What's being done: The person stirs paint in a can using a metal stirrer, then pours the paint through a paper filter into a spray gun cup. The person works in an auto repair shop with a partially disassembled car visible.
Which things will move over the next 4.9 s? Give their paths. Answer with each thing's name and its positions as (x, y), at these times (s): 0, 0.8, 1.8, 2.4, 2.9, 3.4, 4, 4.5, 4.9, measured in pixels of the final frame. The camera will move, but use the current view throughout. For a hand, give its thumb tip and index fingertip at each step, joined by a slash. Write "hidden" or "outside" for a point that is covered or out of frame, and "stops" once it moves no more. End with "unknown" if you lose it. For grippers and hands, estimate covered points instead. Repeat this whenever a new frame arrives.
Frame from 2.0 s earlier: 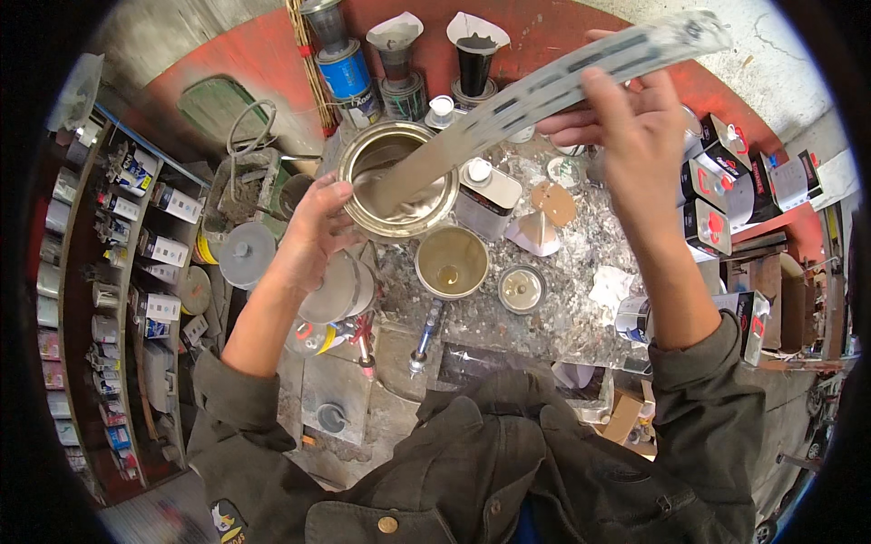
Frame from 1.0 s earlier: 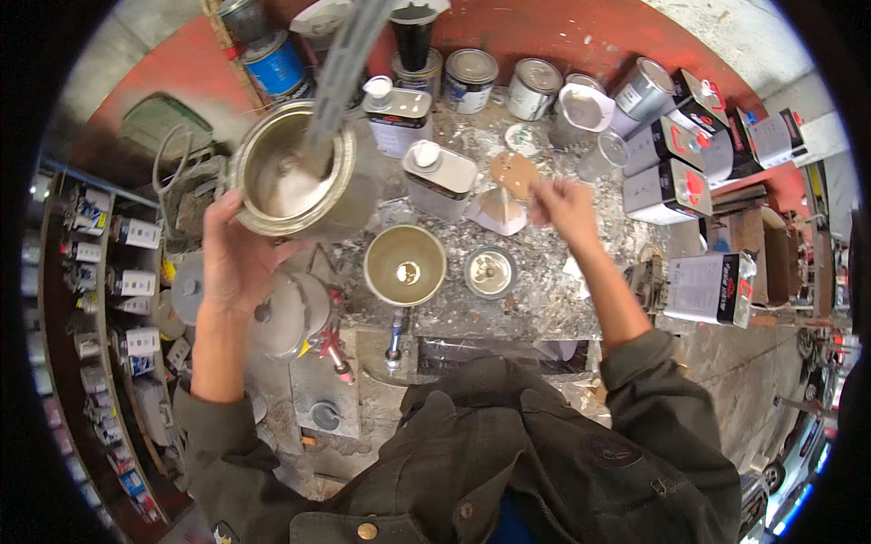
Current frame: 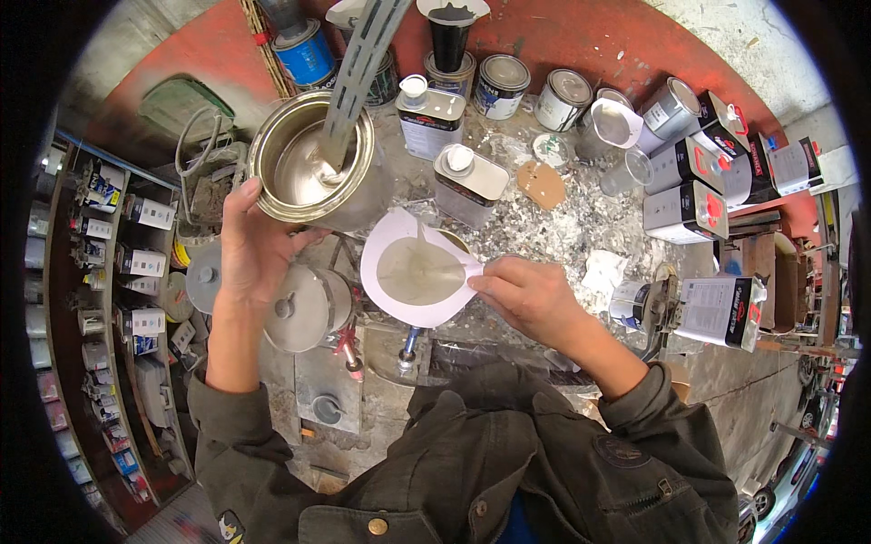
open metal paint can: (320, 163) (361, 192) (366, 211) (358, 210) (358, 204) (357, 200) stops
long metal stirrer: (362, 61) (541, 112) (604, 189) (617, 197) (623, 197) (631, 197) (639, 202) stops
white paper cone filter: (416, 269) (440, 280) stops
left hand: (247, 176)/(297, 160) (297, 203)/(300, 164) (332, 234)/(292, 161) (331, 238)/(280, 161) (327, 233)/(276, 156) (324, 229)/(273, 152) (322, 230)/(274, 146) (323, 235)/(267, 147) (324, 237)/(266, 149)
right hand: (483, 292)/(473, 279) (507, 141)/(493, 147) (644, 203)/(620, 196) (637, 209)/(614, 205) (642, 209)/(618, 205) (649, 210)/(626, 205) (653, 218)/(630, 212) stops

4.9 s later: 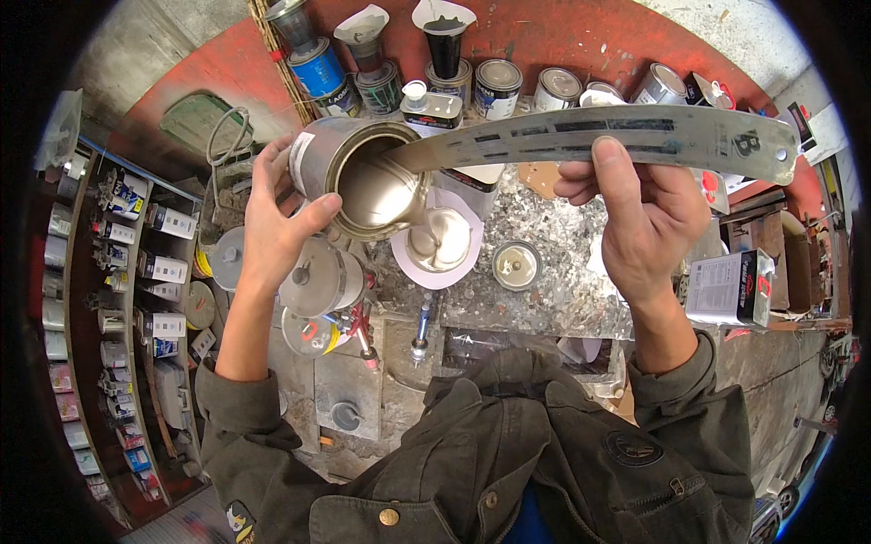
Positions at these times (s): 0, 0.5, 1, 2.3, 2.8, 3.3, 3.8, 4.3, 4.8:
right hand: (598, 142)/(580, 148) (596, 144)/(580, 148) (590, 145)/(576, 146) (585, 153)/(576, 149) (584, 157)/(576, 152) (585, 159)/(577, 152) (588, 156)/(578, 157) (586, 160)/(578, 153) (580, 161)/(571, 160)

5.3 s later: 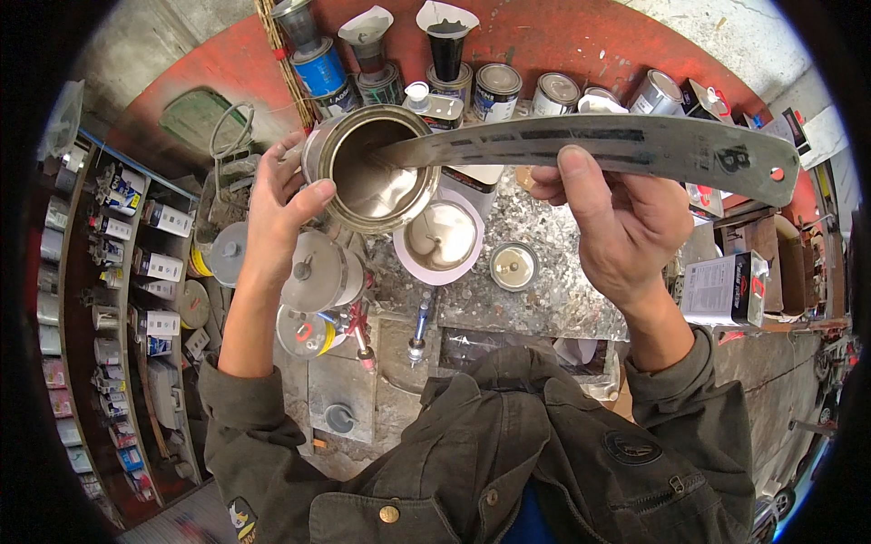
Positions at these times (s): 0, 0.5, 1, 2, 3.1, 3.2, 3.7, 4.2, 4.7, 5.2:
open metal paint can: (373, 167) (374, 170) (376, 174) (343, 155) (361, 162) (369, 169) (378, 182) (377, 179) stops
long metal stirrer: (578, 140) (579, 147) (580, 126) (448, 67) (487, 116) (486, 145) (544, 201) (560, 207) (569, 209) (573, 212)
left hand: (328, 183)/(299, 136) (329, 186)/(300, 138) (326, 184)/(311, 154) (286, 170)/(323, 163) (308, 172)/(307, 154) (316, 178)/(307, 152) (359, 208)/(310, 145) (367, 214)/(308, 143) stops
right hand: (558, 155)/(550, 154) (563, 158)/(557, 162) (653, 132)/(627, 130) (487, 257)/(481, 232) (507, 199)/(519, 112) (524, 161)/(527, 101) (550, 192)/(529, 170) (543, 208)/(529, 178) stops

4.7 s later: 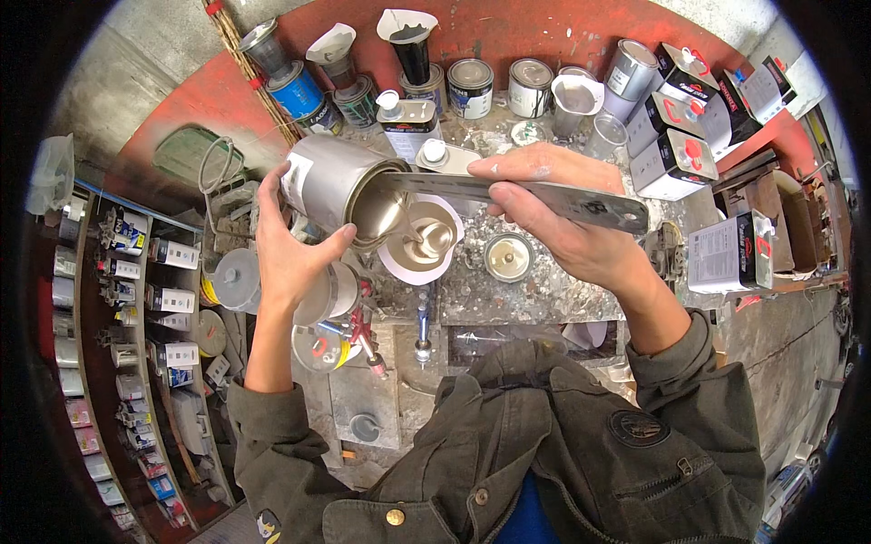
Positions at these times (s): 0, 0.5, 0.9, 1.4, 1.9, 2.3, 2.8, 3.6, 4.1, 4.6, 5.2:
open metal paint can: (348, 190) (348, 188) (348, 185) (349, 184) (353, 184) (346, 162) (574, 156) (556, 166) (541, 164) stops
long metal stirrer: (510, 193) (515, 195) (521, 195) (534, 199) (514, 166) (502, 77) (603, 88) (586, 128) (578, 119) stops
left hand: (346, 228)/(285, 164) (348, 227)/(282, 162) (347, 227)/(281, 160) (345, 226)/(280, 158) (327, 203)/(282, 166) (273, 176)/(313, 173) (503, 176)/(499, 178) (529, 184)/(510, 181) (539, 237)/(533, 241) (434, 312)/(424, 309) (429, 293)/(421, 282)
right hand: (496, 198)/(480, 172) (496, 200)/(480, 175) (497, 200)/(480, 176) (500, 204)/(484, 183) (495, 152)/(472, 138) (506, 16)/(488, 53) (594, 18)/(592, 37) (581, 120)/(580, 133) (530, 176)/(529, 179) (473, 212)/(461, 198) (427, 192)/(412, 193)

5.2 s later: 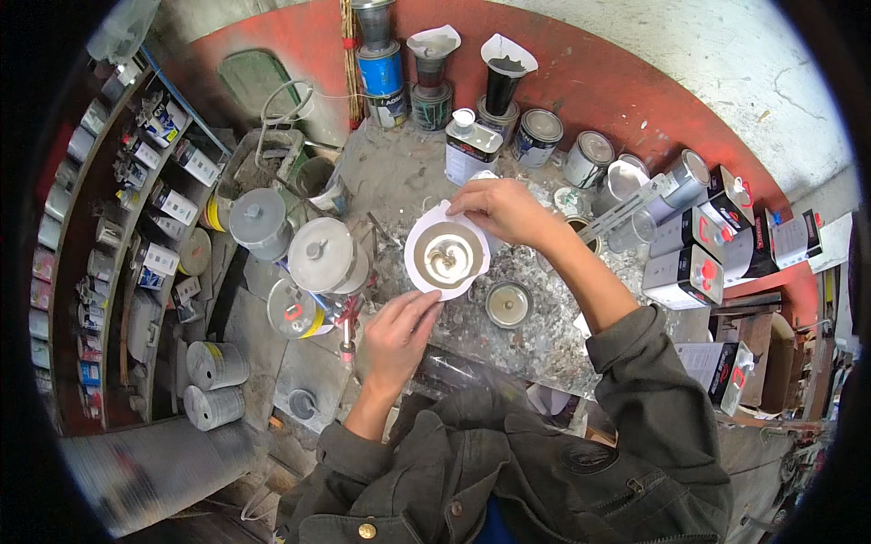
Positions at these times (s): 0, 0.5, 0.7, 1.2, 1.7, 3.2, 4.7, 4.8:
white paper cone filter: (446, 252) (448, 256) (445, 253) (444, 254) (437, 225) (432, 219) (438, 217) (436, 211)
left hand: (432, 307)/(431, 295) (407, 298)/(403, 288) (415, 299)/(409, 284) (404, 290)/(401, 276) (374, 254)/(370, 245) (373, 228)/(365, 215) (378, 302)/(353, 271) (389, 319)/(368, 290)
right hand: (468, 216)/(455, 212) (492, 239)/(488, 231) (492, 245)/(489, 234) (489, 248)/(481, 237) (497, 232)/(494, 222) (505, 228)/(504, 223) (525, 226)/(529, 222) (527, 223)/(532, 219)

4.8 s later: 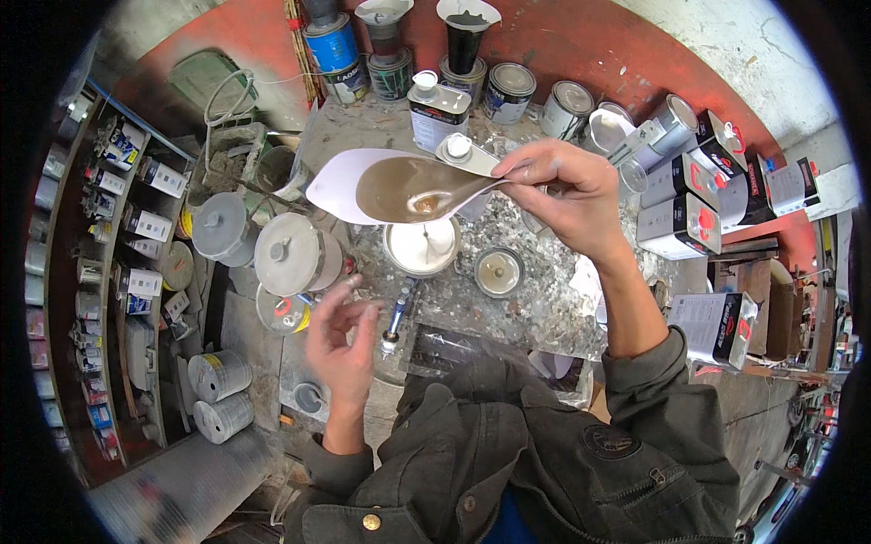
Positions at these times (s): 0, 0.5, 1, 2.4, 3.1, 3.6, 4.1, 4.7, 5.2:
white paper cone filter: (401, 188) (410, 234) (571, 192) stops
round gray spray cup lid: (497, 271) (497, 271) (497, 271) (587, 179) (571, 187) (419, 233) (404, 229) (413, 241) (395, 241)
left hand: (371, 311)/(343, 284) (405, 335)/(386, 310) (402, 333)/(383, 307) (411, 333)/(398, 312) (397, 335)/(384, 316) (422, 313)/(404, 293) (413, 300)/(402, 281) (413, 299)/(398, 285) (430, 299)/(413, 284)
right hand: (507, 189)/(513, 183) (486, 237)/(492, 236) (592, 234)/(596, 217) (617, 209)/(578, 132) (600, 218)/(580, 142) (479, 257)/(422, 181) (430, 273)/(375, 240) (437, 278)/(370, 242) (456, 243)/(383, 243)

